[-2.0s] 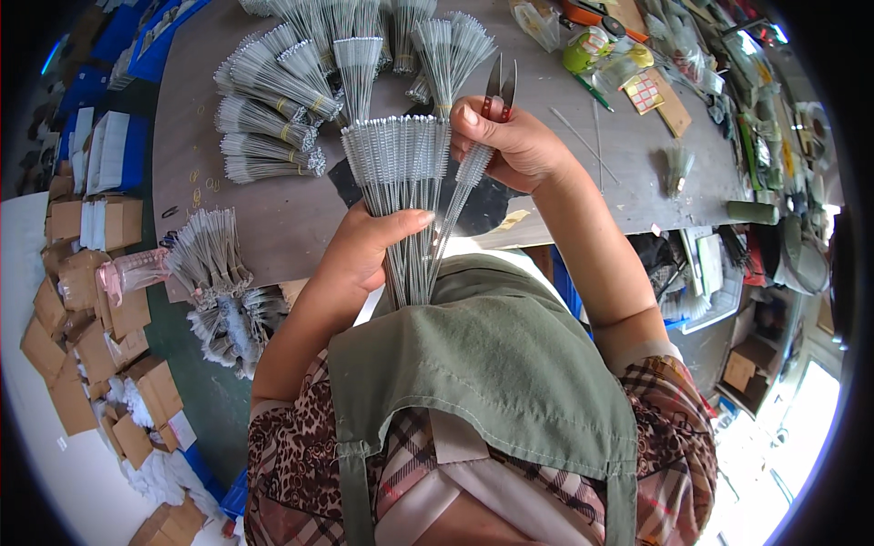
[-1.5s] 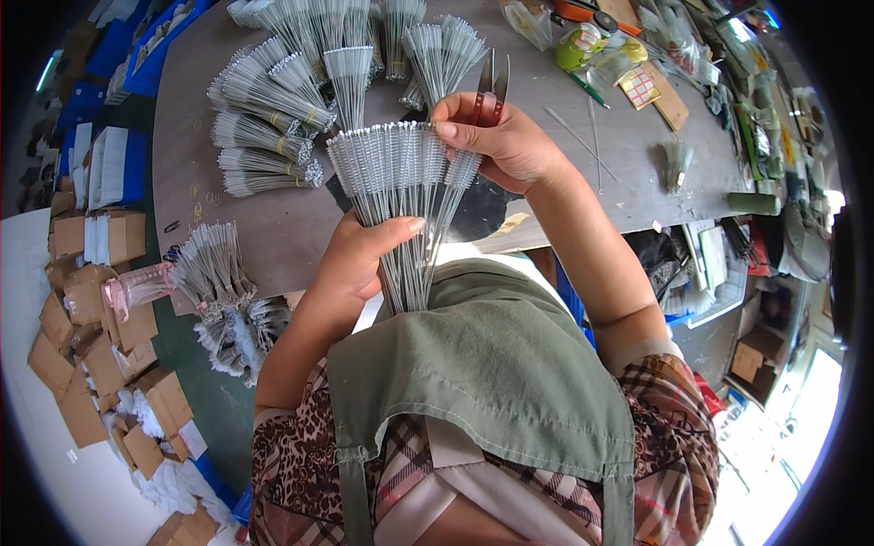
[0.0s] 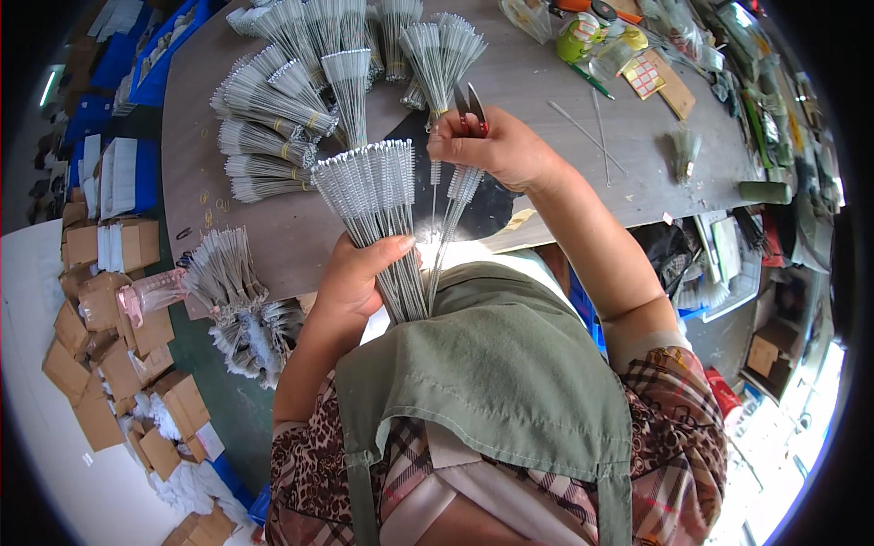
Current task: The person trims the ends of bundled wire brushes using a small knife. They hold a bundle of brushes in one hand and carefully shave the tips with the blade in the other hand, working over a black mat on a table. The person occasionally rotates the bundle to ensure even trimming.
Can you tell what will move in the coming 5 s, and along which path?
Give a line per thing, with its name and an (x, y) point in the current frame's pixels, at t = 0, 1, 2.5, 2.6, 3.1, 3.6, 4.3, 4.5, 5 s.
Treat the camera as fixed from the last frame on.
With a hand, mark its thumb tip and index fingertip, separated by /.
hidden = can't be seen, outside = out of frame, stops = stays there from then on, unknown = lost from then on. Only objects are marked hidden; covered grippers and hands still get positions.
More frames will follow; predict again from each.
fanned bundle of wire brushes: (389, 218) (369, 209) (404, 221) (402, 221) (386, 226) (397, 227) (402, 223) (400, 220) (394, 221)
red-handled thread snips: (472, 113) (392, 54) (415, 96) (411, 97) (396, 96) (419, 100) (441, 95) (441, 92) (432, 101)
single wire brush: (434, 191) hidden (368, 137) stops
left hand: (405, 243)/(409, 222) (386, 220)/(387, 205) (417, 238)/(419, 221) (413, 238)/(417, 218) (397, 245)/(408, 236) (415, 242)/(420, 225) (416, 236)/(424, 222) (413, 235)/(420, 219) (415, 238)/(416, 217)
right hand: (436, 151)/(440, 149) (359, 69)/(363, 80) (413, 157)/(409, 148) (410, 158)/(409, 151) (395, 155)/(388, 149) (421, 159)/(398, 142) (430, 151)/(414, 139) (428, 150)/(414, 136) (428, 158)/(422, 148)

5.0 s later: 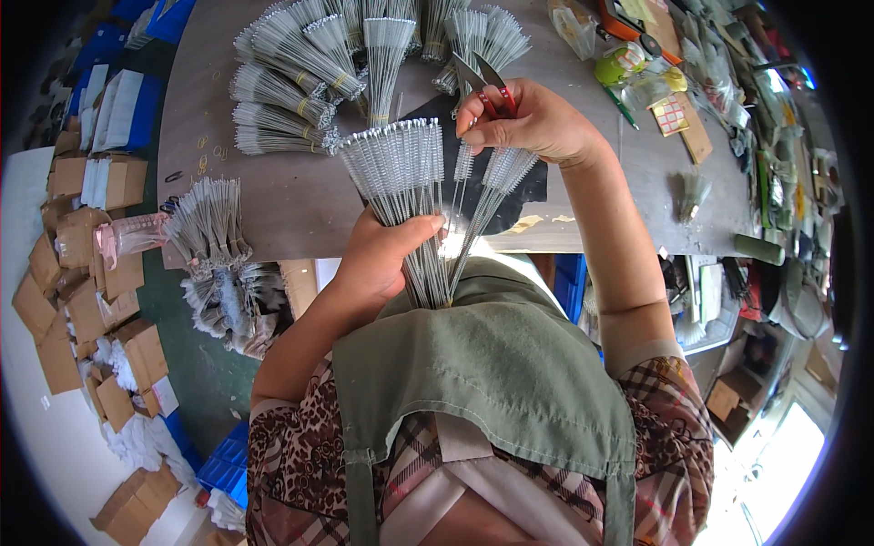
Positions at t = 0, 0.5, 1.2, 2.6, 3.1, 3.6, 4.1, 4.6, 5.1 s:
fanned bundle of wire brushes: (419, 201) (394, 206) (410, 203) (462, 207) (468, 215) (478, 216) (481, 218) (472, 214) (475, 212)
red-handled thread snips: (489, 89) (518, 27) (377, 66) (519, 106) (532, 120) (554, 122) (548, 137) (551, 133) (557, 135)
pair of wire brushes: (460, 184) (448, 97) hidden hidden (404, 145) stops
left hand: (436, 223)/(439, 202) (407, 229)/(409, 210) (426, 220)/(429, 206) (468, 224)/(473, 211) (477, 230)/(484, 216) (486, 235)/(493, 217) (485, 236)/(494, 221) (483, 232)/(487, 219) (487, 232)/(489, 214)
right hand: (471, 144)/(466, 132) (492, 44)/(497, 56) (347, 94)/(377, 99) (504, 146)/(511, 139) (507, 158)/(524, 149) (530, 165)/(540, 152) (524, 174)/(535, 169) (519, 171)/(526, 161) (538, 174)/(535, 157)

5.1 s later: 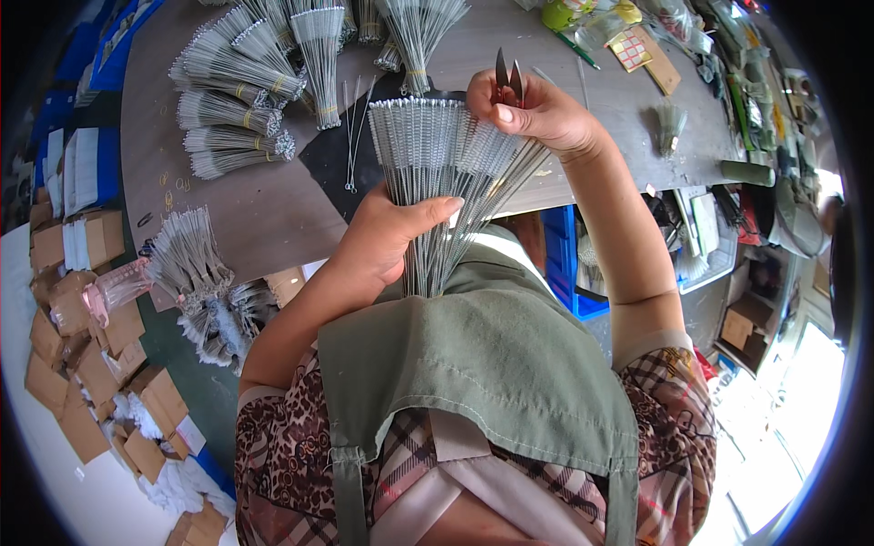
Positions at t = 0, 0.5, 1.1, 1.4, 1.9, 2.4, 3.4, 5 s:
fanned bundle of wire brushes: (436, 184) (442, 181) (439, 186) (442, 189) (444, 194) (463, 199) (449, 198) (444, 192)
red-handled thread snips: (507, 83) (508, 76) (514, 82) (519, 88) (514, 83) (523, 28) (496, 78) (505, 75)
left hand: (454, 202)/(453, 183) (458, 201)/(457, 182) (446, 201)/(445, 178) (443, 206)/(446, 191) (448, 214)/(452, 191) (473, 223)/(475, 198) (445, 211)/(449, 193) (435, 207)/(445, 196)
right hand: (494, 129)/(488, 112) (486, 118)/(486, 112) (491, 127)/(479, 111) (490, 123)/(477, 111) (498, 128)/(482, 107) (496, 43)/(487, 65) (467, 134)/(484, 125) (477, 134)/(470, 117)

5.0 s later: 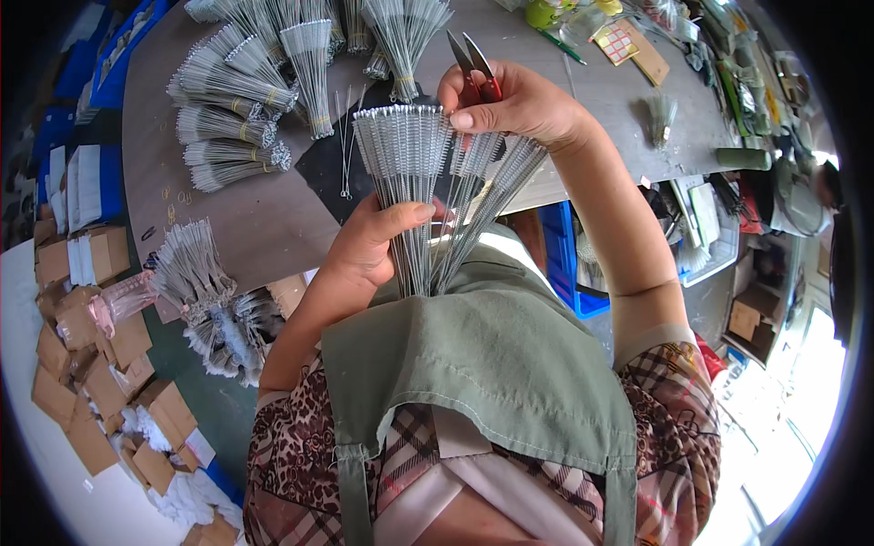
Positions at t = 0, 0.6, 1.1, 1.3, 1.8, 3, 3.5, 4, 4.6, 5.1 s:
red-handled thread snips: (478, 71) (466, 71) (471, 77) (474, 88) (477, 88) (503, 94) (506, 91) (501, 88) (494, 83) (476, 38)
left hand: (420, 205)/(432, 195) (408, 199)/(420, 192) (422, 199)/(429, 193) (430, 197)/(434, 189) (433, 204)/(436, 188) (433, 203)/(440, 188) (440, 206)/(442, 191) (434, 200)/(435, 188) (424, 198)/(425, 183) (435, 193)/(436, 175)
right hand: (454, 130)/(448, 115) (442, 119)/(427, 106) (455, 130)/(453, 117) (462, 129)/(458, 116) (472, 123)/(469, 119) (475, 129)/(477, 128) (478, 129)/(477, 127) (470, 117)/(471, 123) (459, 127)/(453, 112) (442, 49)/(440, 64)

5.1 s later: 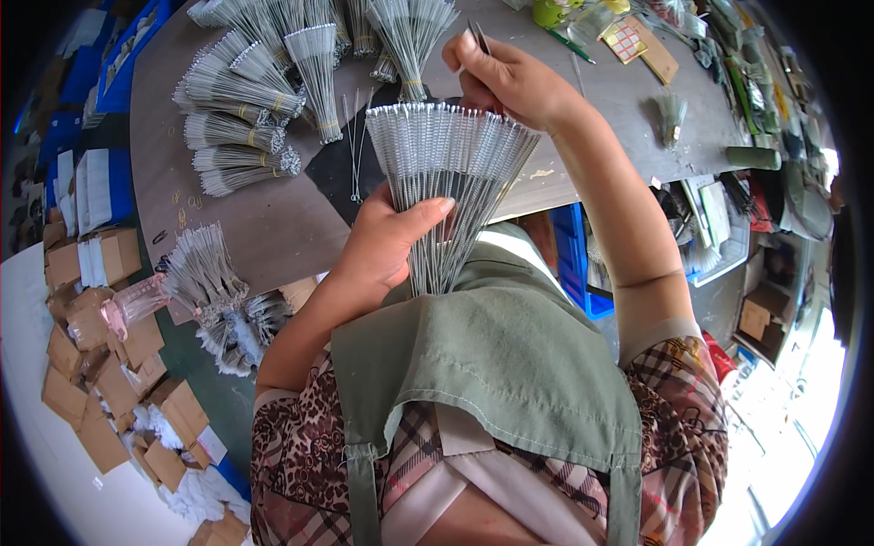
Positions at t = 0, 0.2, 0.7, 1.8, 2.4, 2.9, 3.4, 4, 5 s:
fanned bundle of wire brushes: (442, 187) (449, 186) (437, 191) (442, 194) (442, 191) (444, 194) (464, 195) (439, 180) (434, 180)
red-handled thread snips: (481, 44) (435, 39) (460, 80) (485, 80) (492, 90) (494, 86) (508, 36) (501, 198) (487, 203)
left hand: (443, 202)/(444, 183) (453, 203)/(455, 185) (437, 202)/(439, 189) (445, 200)/(442, 195) (441, 201)/(442, 188) (440, 206)/(441, 191) (465, 216)/(467, 199) (452, 208)/(451, 187) (446, 211)/(446, 191)
right hand: (446, 56)/(445, 71) (411, 43)/(419, 52) (450, 137)/(445, 118) (472, 130)/(460, 121) (473, 126)/(471, 125) (461, 133)/(453, 112) (498, 34)/(466, 69) (530, 178)/(498, 240) (510, 181)/(490, 244)

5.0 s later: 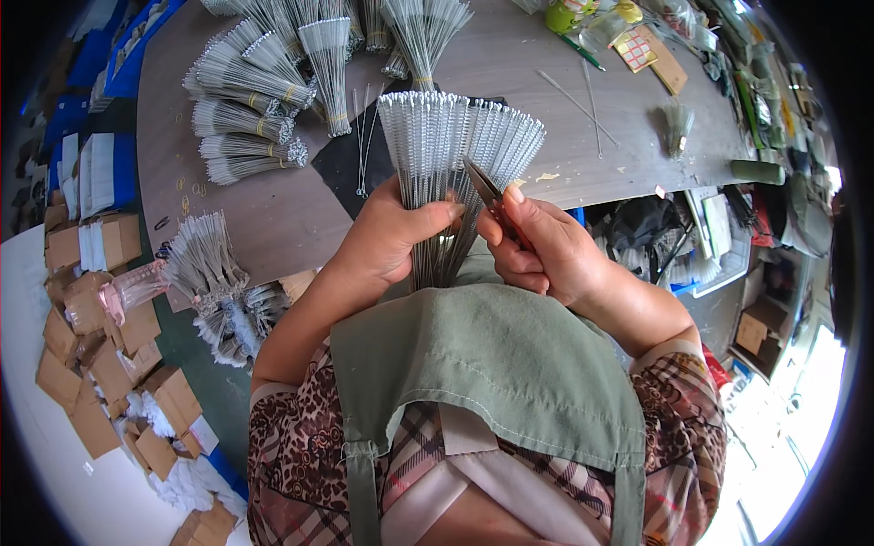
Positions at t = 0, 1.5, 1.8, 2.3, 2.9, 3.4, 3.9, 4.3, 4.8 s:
fanned bundle of wire brushes: (444, 176) (437, 176) (432, 177) (433, 185) (441, 190) (452, 196) (447, 186) (442, 179) (440, 176)
red-handled thread snips: (496, 201) (454, 55) (439, 61) (440, 65) (454, 70) (459, 66) (550, 67) (489, 196) (486, 182)
left hand: (454, 208)/(455, 188) (434, 185)/(433, 177) (435, 188)/(433, 174) (432, 195)/(435, 183) (441, 201)/(439, 190) (463, 209)/(464, 196) (464, 207)/(464, 192) (462, 199)/(465, 185) (459, 193)/(462, 188)
right hand: (520, 180)/(497, 241) (452, 101)/(452, 93) (435, 108)/(451, 100) (429, 121)/(437, 103) (442, 119)/(445, 106) (446, 91)/(455, 105) (564, 92)/(504, 112) (515, 177)/(482, 234) (511, 168)/(476, 220)

